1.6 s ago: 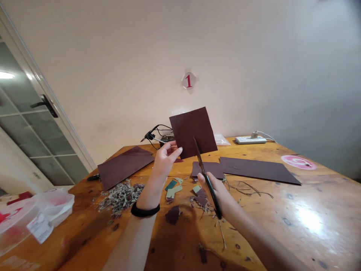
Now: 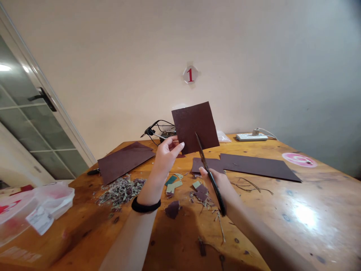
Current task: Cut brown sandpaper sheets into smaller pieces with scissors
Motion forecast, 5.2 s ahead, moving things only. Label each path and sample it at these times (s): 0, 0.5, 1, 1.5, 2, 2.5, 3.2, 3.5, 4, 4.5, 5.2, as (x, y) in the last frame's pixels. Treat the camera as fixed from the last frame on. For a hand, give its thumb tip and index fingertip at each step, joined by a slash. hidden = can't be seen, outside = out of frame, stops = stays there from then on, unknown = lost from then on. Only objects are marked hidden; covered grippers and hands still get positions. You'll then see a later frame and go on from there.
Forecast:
brown sandpaper sheet: (195, 128) (195, 128) (194, 128) (194, 130) (193, 132) (196, 137) (192, 137) (192, 137) (193, 140) (195, 142) (196, 142)
left hand: (186, 143)/(183, 140) (186, 143)/(182, 139) (186, 143)/(182, 139) (186, 144)/(183, 141) (186, 147)/(183, 144) (188, 150)/(186, 149) (186, 146)/(187, 143) (188, 142)/(187, 144) (187, 146)/(188, 147) stops
right hand: (198, 168)/(207, 183) (199, 168)/(206, 183) (199, 167)/(207, 182) (198, 169)/(206, 184) (195, 170)/(203, 183) (200, 166)/(204, 185) (195, 169)/(203, 185) (198, 167)/(199, 184) (198, 165)/(199, 186) unknown

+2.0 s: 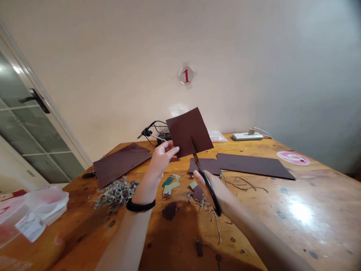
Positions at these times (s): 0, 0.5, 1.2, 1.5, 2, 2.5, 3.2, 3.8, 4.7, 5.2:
brown sandpaper sheet: (189, 132) (191, 138) (188, 138) (188, 138) (188, 141) (191, 143) stops
left hand: (181, 148)/(179, 145) (184, 151)/(182, 150) (182, 147)/(183, 144) (184, 143)/(183, 145) (183, 147)/(184, 148) (188, 147)/(187, 149) stops

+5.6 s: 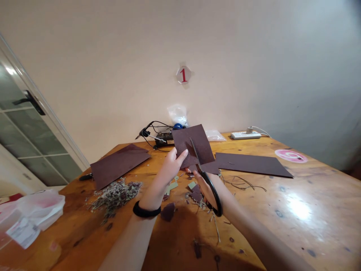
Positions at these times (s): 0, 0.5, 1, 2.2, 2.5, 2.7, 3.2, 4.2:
left hand: (189, 150)/(190, 149) (189, 151)/(190, 149) (190, 151)/(190, 150) (195, 152)/(193, 155) (196, 153)/(194, 155) (194, 153)/(193, 155) (194, 151)/(191, 155) (180, 144)/(179, 148)
right hand: (193, 170)/(192, 182) (194, 168)/(188, 170) unknown

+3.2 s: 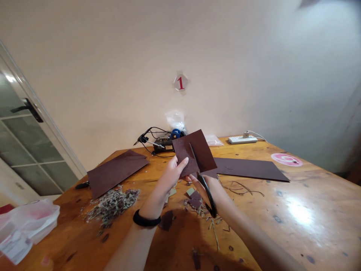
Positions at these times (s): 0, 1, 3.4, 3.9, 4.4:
brown sandpaper sheet: (194, 153) (190, 158) (199, 149) (201, 148) (199, 152)
left hand: (192, 157)/(189, 161) (178, 151)/(176, 154) unknown

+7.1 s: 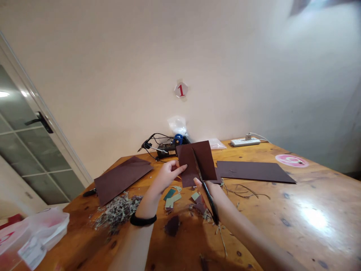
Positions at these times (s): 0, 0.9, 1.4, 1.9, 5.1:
brown sandpaper sheet: (196, 163) (192, 165) (191, 165) (193, 167) (193, 175)
left hand: (189, 165)/(183, 170) (185, 157)/(186, 164) (185, 157)/(186, 166) (187, 159)/(188, 168) (193, 164)/(189, 177)

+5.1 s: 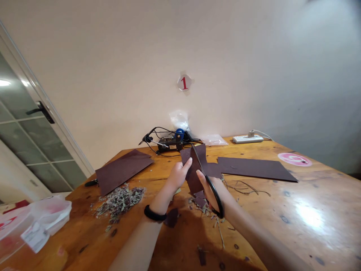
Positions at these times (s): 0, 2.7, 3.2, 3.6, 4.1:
black-handled scissors: (206, 177) hidden (225, 162) (218, 170) (216, 170)
brown sandpaper sheet: (193, 169) (198, 174) (181, 166) (187, 185) (185, 177)
brown sandpaper strip: hidden hidden (200, 186) (202, 185) (202, 178)
left hand: (194, 158)/(189, 171) (201, 162)/(191, 176) (184, 157)/(183, 165) (192, 174)/(188, 177) (188, 168)/(189, 171)

